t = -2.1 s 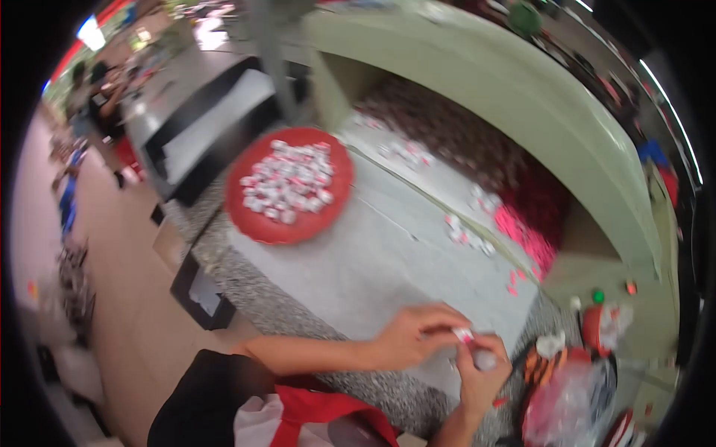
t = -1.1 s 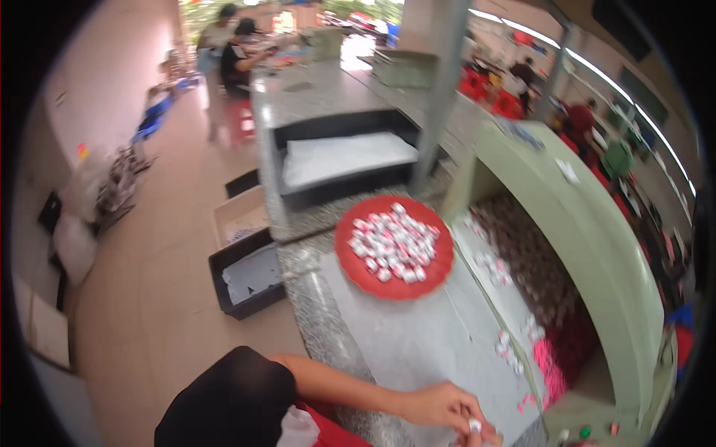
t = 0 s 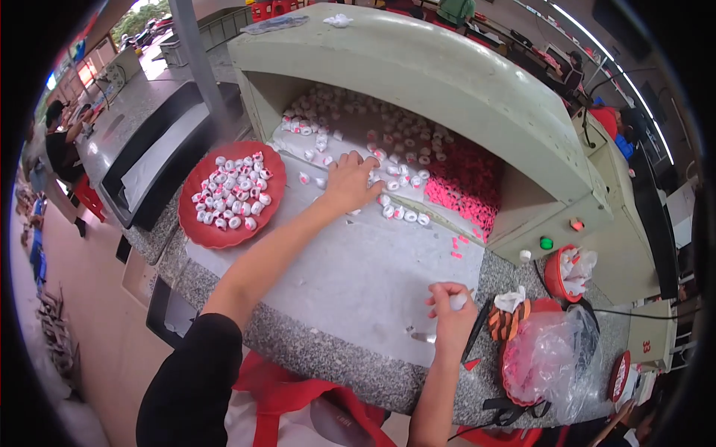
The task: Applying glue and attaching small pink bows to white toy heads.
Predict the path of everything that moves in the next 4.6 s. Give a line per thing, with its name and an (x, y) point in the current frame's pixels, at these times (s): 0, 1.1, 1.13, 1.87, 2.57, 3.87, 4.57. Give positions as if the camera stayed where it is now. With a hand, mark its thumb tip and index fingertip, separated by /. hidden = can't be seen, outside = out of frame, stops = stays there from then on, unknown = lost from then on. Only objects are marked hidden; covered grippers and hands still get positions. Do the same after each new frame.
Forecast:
small clear glue bottle: (456, 302) (459, 253) (456, 248) (494, 199) (431, 282) (411, 338) (416, 342)
handful of white toy heads: (349, 179) (337, 209) stops
handful of small pink bows: hidden hidden hidden (436, 281) (423, 269) stops
left hand: (380, 184)/(375, 166) (453, 171)/(457, 163) (455, 170)/(457, 163) (428, 267)/(434, 260) (383, 262)/(395, 252) (376, 291)/(383, 266) (376, 291)/(382, 266)
right hand: (437, 287)/(439, 289) (452, 256)/(463, 249) (451, 249)/(463, 240) (481, 203)/(488, 207) (422, 290)/(438, 274) (400, 333)/(416, 319) (404, 336)/(421, 321)

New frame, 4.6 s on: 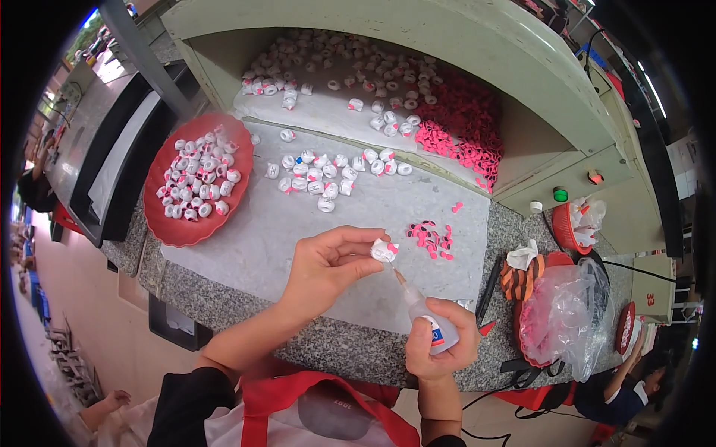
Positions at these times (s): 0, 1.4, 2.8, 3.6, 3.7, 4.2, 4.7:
small clear glue bottle: (431, 324) (421, 230) (438, 280) (431, 286) (430, 285) (436, 290) (426, 281)
white toy head: (384, 250) (356, 233) (395, 258) (394, 262) (393, 261) (395, 275) (385, 268)
left hand: (376, 267)/(380, 235) (355, 249)/(354, 220) (386, 269)/(396, 245) (384, 268)/(396, 250) (384, 267)/(394, 249) (383, 282)/(389, 259) (374, 276)/(379, 259)
right hand: (416, 318)/(435, 300) (417, 233)/(430, 226) (401, 270)/(412, 261) (400, 273)/(408, 267) (399, 273)/(407, 265) (394, 286)/(410, 267) (383, 276)/(398, 267)

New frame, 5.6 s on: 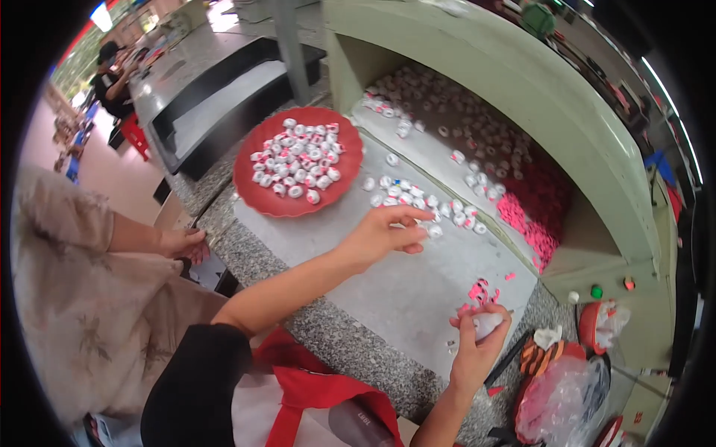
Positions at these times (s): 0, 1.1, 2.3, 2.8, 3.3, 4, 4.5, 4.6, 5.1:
small clear glue bottle: (486, 324) (458, 364) (467, 367) (492, 327) (470, 343) (473, 346) (467, 342) (464, 343) (457, 333)
white toy head: hidden (447, 293) (444, 291) (444, 296) (444, 299) (450, 314) (441, 311) (437, 313) hidden
small pink bow: hidden hidden hidden (471, 308) (441, 314) (454, 320) (447, 316) (442, 318) hidden
left hand: (413, 237)/(422, 226) (438, 302)/(450, 279) (435, 302)/(447, 274) (436, 309)/(447, 282) (435, 307)/(450, 286) (441, 317)/(458, 306) (432, 314)/(448, 300) (428, 315)/(444, 301) (333, 173)/(327, 159)
right hand: (467, 314)/(486, 304) (449, 354)/(473, 342) (456, 359)/(474, 348) (487, 322)/(489, 318) (449, 323)/(455, 320) (447, 326)/(463, 309) (440, 324)/(451, 311) (435, 324)/(445, 311) (435, 314)/(438, 309)

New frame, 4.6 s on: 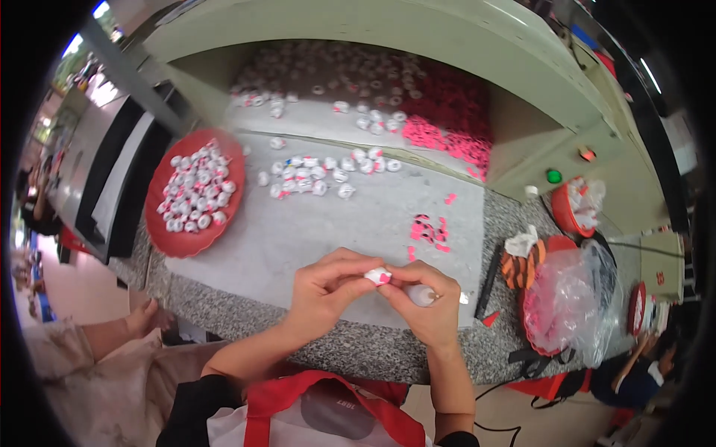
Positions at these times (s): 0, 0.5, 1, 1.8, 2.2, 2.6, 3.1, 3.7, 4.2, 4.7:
small clear glue bottle: (422, 295) (413, 286) (436, 277) (424, 330) (425, 331) (434, 330) (435, 333) (441, 257) (421, 290) (391, 272)
white toy head: (319, 188) (319, 188) (361, 223) (377, 255) (375, 253) (378, 253) (376, 253) (372, 244) (378, 255) (361, 254)
small pink bow: hidden hidden hidden hidden hidden hidden hidden hidden (378, 269) (357, 256)
left hand: (368, 283)/(377, 262) (225, 188)/(214, 178) (358, 234)/(363, 218) (371, 268)/(373, 239) (370, 268)/(374, 238) (373, 270)/(375, 237) (372, 271)/(374, 235) (369, 262)/(369, 226) (371, 266)/(377, 239) (349, 262)/(354, 240)
right hand: (381, 288)/(384, 271) (382, 276)/(382, 270) (415, 276)/(439, 248) (406, 321)/(424, 303) (409, 322)/(424, 306) (415, 322)/(434, 304) (417, 322)/(435, 305) (432, 258)/(438, 250) (389, 275)/(393, 266) (372, 267)/(382, 254)

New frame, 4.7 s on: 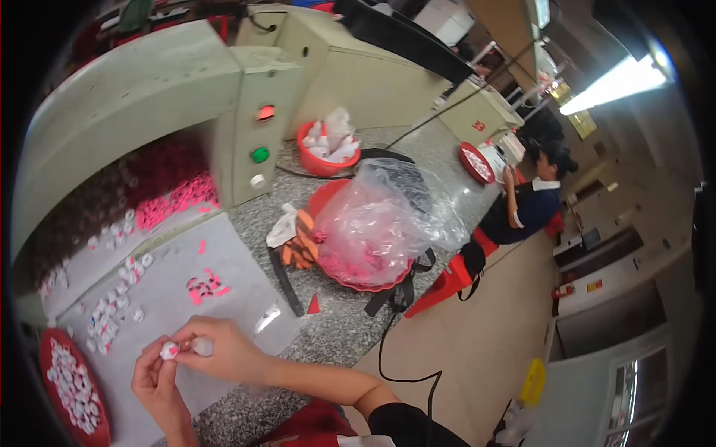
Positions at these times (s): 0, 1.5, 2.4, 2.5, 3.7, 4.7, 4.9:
small clear glue bottle: (201, 346) hidden (242, 301) (241, 301) (206, 320) (249, 303) (259, 357)
white toy head: (169, 351) hidden (210, 312) (210, 316) hidden hidden hidden
white toy head: hidden hidden hidden hidden hidden (167, 337) (183, 326)
left hand: (175, 359)/(165, 341) (246, 323)/(242, 310) (210, 333)/(200, 316) (213, 331)/(204, 315) (100, 331)/(93, 319) (170, 348)/(150, 325) (192, 340)/(172, 317)
right hand: (185, 354)/(185, 338) (243, 308)/(242, 295) (213, 312)/(211, 307) (214, 309)/(212, 304) (188, 330)/(194, 326) (235, 312)/(233, 286) (248, 359)/(241, 335)

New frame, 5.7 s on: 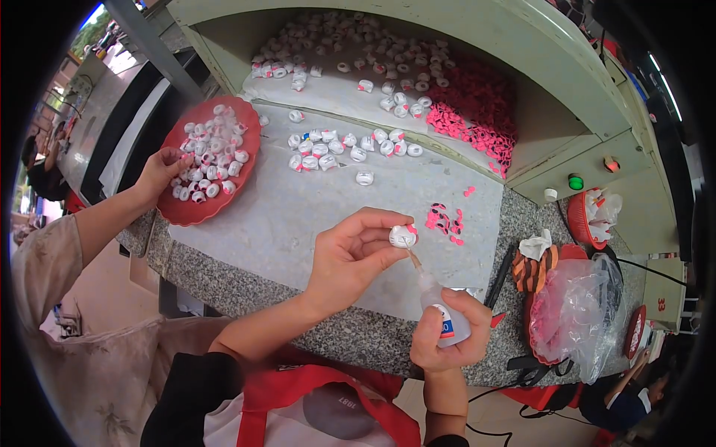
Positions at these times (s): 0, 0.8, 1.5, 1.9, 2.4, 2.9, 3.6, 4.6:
small clear glue bottle: (444, 317) (450, 319) (450, 322) (448, 322) (462, 233) (484, 253) (448, 273) (457, 278)
white toy head: (403, 236) (402, 234) (401, 237) (399, 235) (381, 217) (396, 227) (405, 243) (415, 254)
small pink bow: hidden hidden hidden hidden hidden (452, 221) (409, 250) (421, 249)
left hand: (399, 251)/(403, 219) (396, 250)/(402, 215) (396, 255)/(404, 216) (394, 252)/(402, 215) (378, 232)/(380, 198) (391, 242)/(394, 211) (393, 256)/(408, 229) (396, 259)/(403, 233)
right hand: (426, 305)/(449, 290) (433, 307)/(455, 292) (434, 309)/(456, 293) (430, 309)/(451, 293) (450, 233)/(456, 229) (458, 239)/(462, 227) (411, 256)/(423, 248) (413, 264)/(430, 248)

